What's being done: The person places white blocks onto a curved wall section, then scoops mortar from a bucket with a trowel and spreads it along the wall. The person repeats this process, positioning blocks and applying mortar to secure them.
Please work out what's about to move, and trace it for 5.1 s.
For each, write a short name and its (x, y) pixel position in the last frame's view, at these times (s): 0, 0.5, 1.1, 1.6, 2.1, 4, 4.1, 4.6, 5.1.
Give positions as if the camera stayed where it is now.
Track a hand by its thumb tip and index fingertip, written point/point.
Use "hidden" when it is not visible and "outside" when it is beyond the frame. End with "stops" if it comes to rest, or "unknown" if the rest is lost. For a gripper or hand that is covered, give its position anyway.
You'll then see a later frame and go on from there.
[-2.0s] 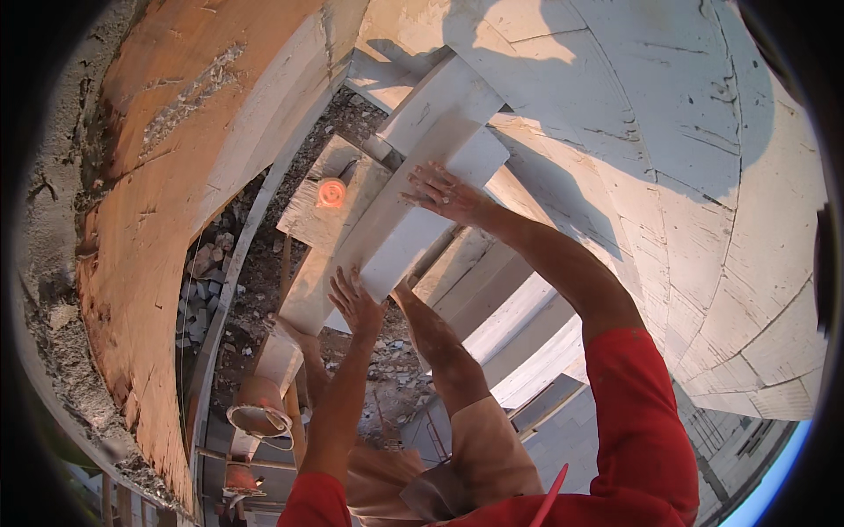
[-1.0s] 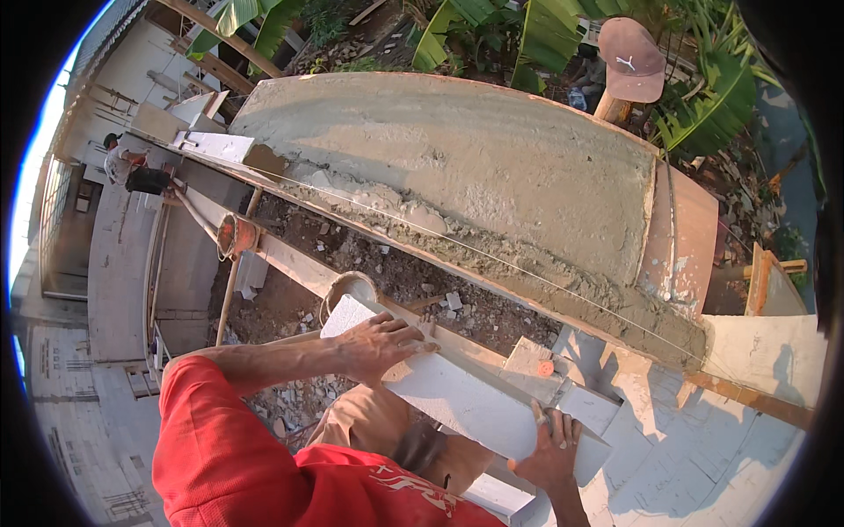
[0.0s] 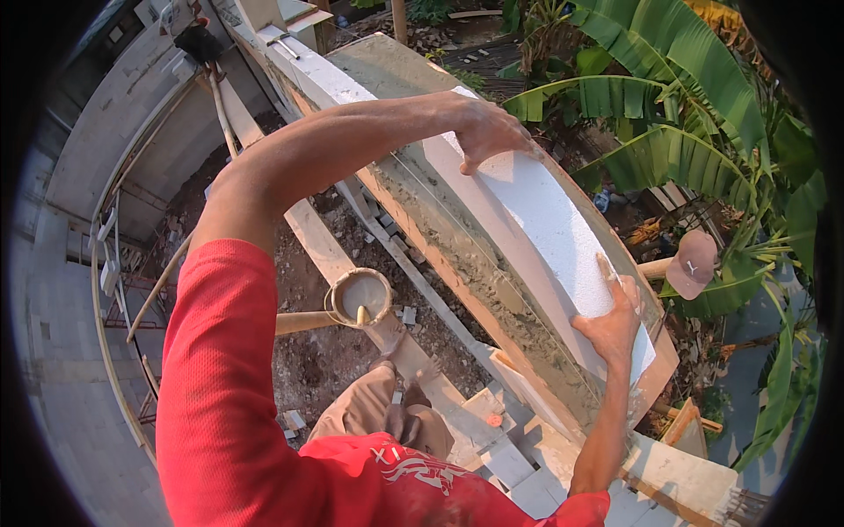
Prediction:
long white concrete block: (534, 231) (494, 227) (480, 239) (483, 246) (470, 234) (477, 303) (476, 304) (469, 301) (469, 299)
left hand: (460, 169)/(537, 159) (418, 163)/(476, 155) (401, 172)/(451, 161) (405, 169)/(448, 152) (395, 138)/(408, 124) (369, 123)/(382, 112) stops
right hand: (580, 317)/(603, 257) (512, 276)/(526, 223) (490, 262)/(496, 213) (490, 268)/(498, 218) (488, 268)/(497, 218) (545, 323)/(545, 311) (543, 325)/(544, 313) (543, 314)/(546, 305) (545, 315)/(546, 305)

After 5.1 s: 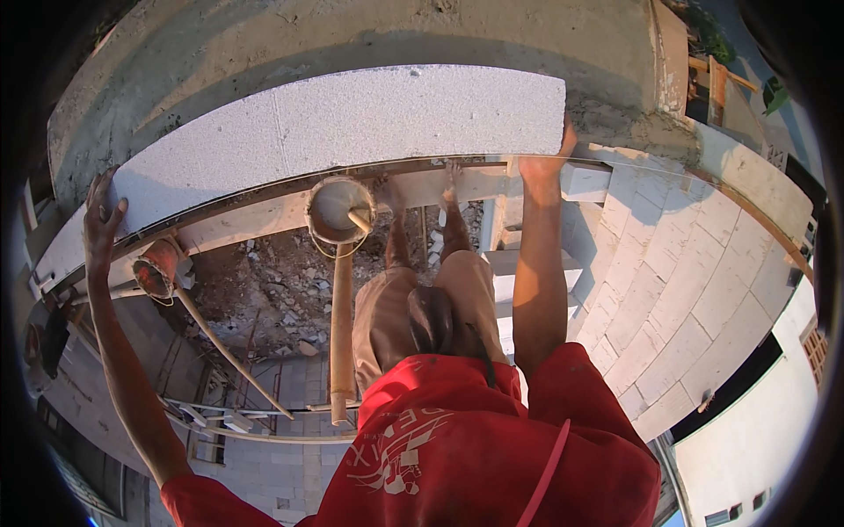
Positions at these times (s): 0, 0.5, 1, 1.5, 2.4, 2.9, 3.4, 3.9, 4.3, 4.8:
long white concrete block: (422, 115) (431, 101) (408, 89) (452, 102) (436, 106) (340, 64) stops
left hand: (120, 201)/(110, 171) (133, 191)/(123, 158) (138, 190)/(125, 159) (128, 202)/(120, 170) (129, 197)/(113, 163) (147, 178)/(114, 153) (151, 173)/(111, 140) unknown
right hand: (554, 109)/(541, 90) (574, 115)/(555, 94) (567, 109)/(557, 90) (563, 110)/(547, 91) (547, 131)/(541, 115) (167, 245)/(241, 243) (83, 228)/(111, 210) (82, 214)/(110, 195) (89, 177)/(120, 171) (167, 130)/(212, 97)

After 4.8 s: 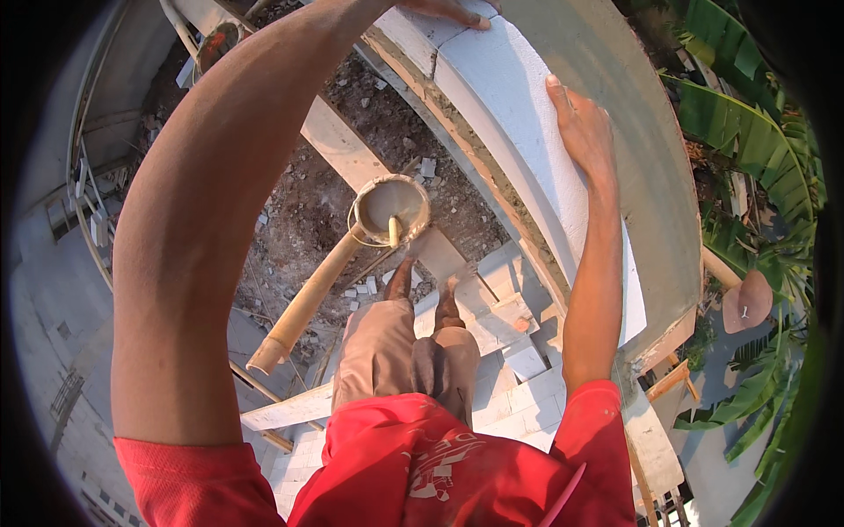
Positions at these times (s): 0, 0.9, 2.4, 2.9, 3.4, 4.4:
left hand: (460, 34)/(467, 2) (448, 28)/(462, 8) (393, 1)/outside (475, 90)/(491, 52) (400, 250)/(398, 236) (434, 303)/(431, 291)
right hand: (539, 77)/(542, 95) (542, 79)/(540, 95) (556, 367)/(555, 359) (449, 390)/(443, 388) (494, 366)/(491, 360) (530, 383)/(524, 376)

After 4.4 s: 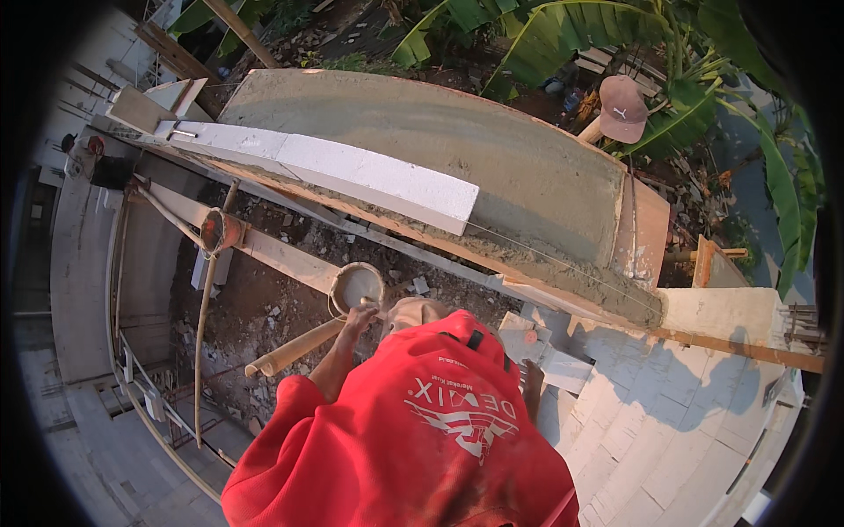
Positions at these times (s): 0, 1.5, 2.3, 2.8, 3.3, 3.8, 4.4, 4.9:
left hand: (377, 308)/(378, 305) (379, 317)/(380, 315) (378, 316)/(379, 313) (374, 316)/(376, 312) (372, 312)/(375, 309) (373, 305)/(374, 302) (340, 335)/(338, 333) (249, 352)/(242, 354)
right hand: (528, 359)/(522, 359) (525, 354)/(523, 352) (521, 358)/(517, 359) (519, 352)/(516, 354) (522, 351)/(518, 352) (515, 359)/(513, 361) (522, 324)/(520, 327) (426, 257)/(429, 262)

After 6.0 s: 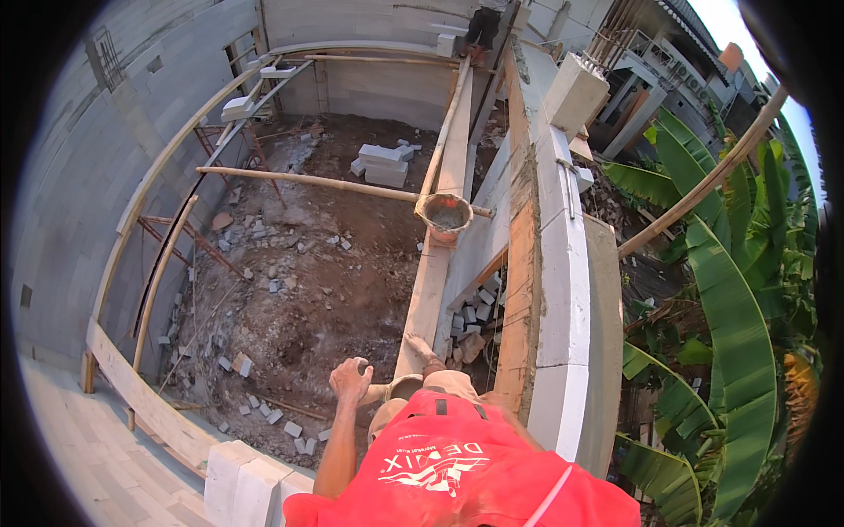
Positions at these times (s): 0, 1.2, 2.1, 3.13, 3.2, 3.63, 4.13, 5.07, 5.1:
orange mortar bucket with yellow handle: (447, 216) (440, 215) (407, 261) outside outside outside outside (439, 484) (436, 479)
left hand: (363, 368)/(357, 363) (346, 402)/(338, 400) (354, 376)/(344, 382) outside outside (551, 526)/(555, 521) outside (400, 494)/(391, 485) (398, 491)/(387, 484)
right hand: (466, 399)/(474, 401) (420, 229)/(430, 221) (415, 225)/(423, 231) outside/(252, 507) outside outside outside (459, 494)/(463, 490) (458, 485)/(462, 479)

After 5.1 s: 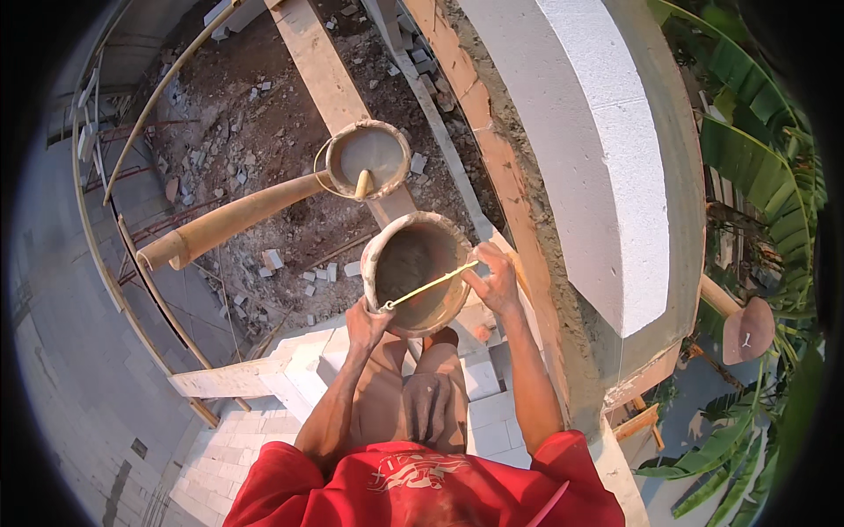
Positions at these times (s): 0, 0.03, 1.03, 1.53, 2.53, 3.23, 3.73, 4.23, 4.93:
orange mortar bucket with yellow handle: (417, 274) (408, 270) (355, 261) (359, 245) (461, 451) (526, 491) (513, 472) (516, 481) (537, 487)
wooden-handled trowel: (363, 182) (363, 182) (379, 171) (394, 198) (563, 472) (568, 507) (546, 473) (489, 466) (511, 446)
left hand: (394, 308)/(379, 300) (388, 306)/(375, 300) (346, 300)/(343, 300) (348, 285)/(345, 284) (387, 475)/(390, 455) (463, 515)/(489, 494) (457, 494)/(484, 465) (463, 497)/(481, 478) (501, 487)/(497, 489)
right hand: (466, 276)/(472, 263) (455, 260)/(460, 244) (380, 187)/(394, 181) (415, 236)/(426, 216) (551, 471)/(578, 447) (552, 506)/(575, 493) (530, 486)/(548, 467) (488, 483)/(498, 454) (512, 459)/(517, 434)

